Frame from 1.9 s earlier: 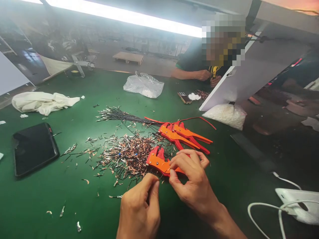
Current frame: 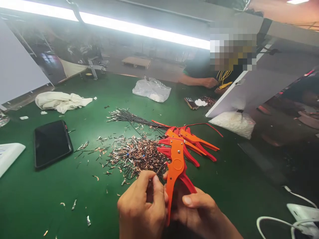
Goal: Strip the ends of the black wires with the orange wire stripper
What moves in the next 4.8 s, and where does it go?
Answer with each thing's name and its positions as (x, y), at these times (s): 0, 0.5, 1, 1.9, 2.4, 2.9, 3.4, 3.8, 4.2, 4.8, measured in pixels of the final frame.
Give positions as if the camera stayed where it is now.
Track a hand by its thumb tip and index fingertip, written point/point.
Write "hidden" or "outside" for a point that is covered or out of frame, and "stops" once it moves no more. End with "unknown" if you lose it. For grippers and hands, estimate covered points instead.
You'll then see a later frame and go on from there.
orange wire stripper: (176, 169) (176, 173) (174, 175) (180, 174) (180, 188) (181, 195) (183, 203) (184, 205) (186, 207) (186, 195)
short black wire piece: (157, 175) (158, 180) (159, 182) (151, 171) (140, 170) (144, 176) (146, 181) (144, 186) (146, 187) (147, 182)
left hand: (155, 178)/(159, 185) (161, 176)/(163, 188) (164, 177)/(166, 189) (149, 171)/(153, 173) (138, 168)/(137, 172) (144, 170)/(140, 188) (147, 177)/(139, 195) (146, 182)/(137, 200) (149, 182)/(137, 203) (144, 169)/(144, 191)
right hand: (185, 202)/(172, 195) (181, 210)/(162, 177) (176, 197)/(163, 194) (191, 202)/(169, 193) (198, 227)/(170, 213) unknown

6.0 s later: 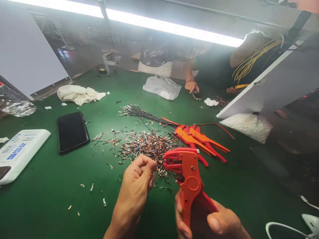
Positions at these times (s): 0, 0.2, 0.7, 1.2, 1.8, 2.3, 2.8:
orange wire stripper: (192, 184) (192, 178) (187, 173) (188, 162) (178, 163) stops
short black wire piece: (157, 165) (150, 163) (153, 165) (156, 165) (170, 173) (164, 171) hidden
left hand: (158, 158)/(152, 173) (153, 157)/(148, 167) (156, 159)/(150, 168) (155, 161)/(152, 172) (166, 171)/(163, 182) (155, 172)/(158, 179) (156, 178)/(160, 184)
right hand: (215, 225)/(182, 213) (215, 222)/(182, 206) (202, 210)/(177, 194) (182, 175)/(194, 162) (175, 176)/(172, 170) (179, 155)/(174, 158) (158, 145)/(157, 146)

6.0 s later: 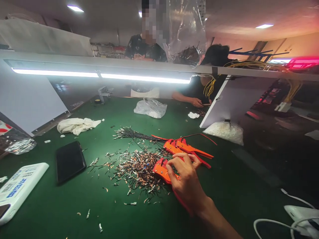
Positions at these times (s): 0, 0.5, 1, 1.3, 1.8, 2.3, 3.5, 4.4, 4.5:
orange wire stripper: (169, 175) (169, 175) (169, 175) (169, 175) (169, 175) (169, 175) (170, 177) (159, 168) (159, 167)
short black wire piece: hidden hidden hidden hidden (163, 169) (167, 170) (148, 169) stops
right hand: (169, 164)/(168, 170) (168, 167)/(166, 172) (170, 166)/(166, 170) (170, 164)/(168, 168) (174, 158)/(174, 150) (171, 164)/(170, 158) (171, 188)/(175, 173) (169, 191)/(157, 176) (169, 202)/(157, 178)

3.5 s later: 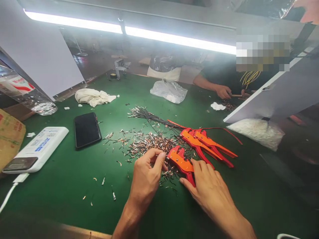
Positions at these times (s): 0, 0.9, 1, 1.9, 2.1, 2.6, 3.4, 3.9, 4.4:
orange wire stripper: (186, 167) (189, 152) (188, 151) (186, 157) (182, 157) (181, 161) (180, 158) (189, 172) (192, 170)
short black wire piece: (166, 155) (164, 154) (164, 155) (158, 152) (157, 151) (159, 152) (158, 151) (154, 155) (153, 157)
left hand: (164, 154)/(166, 161) (162, 160)/(165, 160) (162, 160)/(165, 160) (155, 157)/(157, 156) (154, 159)/(157, 156) (158, 159)/(160, 157) (153, 158)/(155, 155) (146, 160)/(153, 157) (147, 160)/(153, 160)
right hand: (184, 176)/(191, 163) (190, 183)/(176, 164) (190, 194)/(176, 166) (186, 191)/(172, 175) (183, 189)/(170, 173) (182, 194)/(168, 177) (193, 194)/(172, 182) (207, 206)/(181, 202) (208, 205)/(182, 201)

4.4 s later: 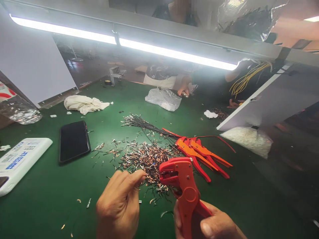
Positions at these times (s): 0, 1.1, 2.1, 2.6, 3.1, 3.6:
orange wire stripper: (189, 195) (190, 191) (188, 185) (186, 191) (198, 174) (182, 186)
short black wire piece: (147, 174) (155, 174) (154, 174) (149, 174) (165, 186) hidden
left hand: (140, 177)/(147, 177) (147, 179)/(153, 178) (149, 179)/(154, 177) (144, 178)/(148, 179) (159, 186)/(164, 191) (156, 188)/(161, 196)
right hand: (208, 232)/(180, 226) (198, 220)/(186, 223) (194, 210)/(186, 216) (205, 226)/(174, 218) (201, 200)/(181, 179) (188, 213)/(166, 189)

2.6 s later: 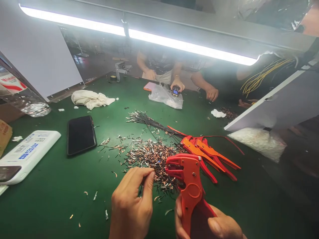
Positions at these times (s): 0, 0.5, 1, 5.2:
orange wire stripper: (193, 191) (206, 175) (189, 185) (196, 174)
short black wire piece: (155, 171) (171, 184) hidden hidden
left hand: (150, 175)/(154, 176) (165, 184)/(170, 189) (161, 185)/(167, 194) unknown
right hand: (214, 229)/(180, 218) (210, 202)/(188, 178) (197, 214)/(172, 187) (201, 203)/(179, 182)

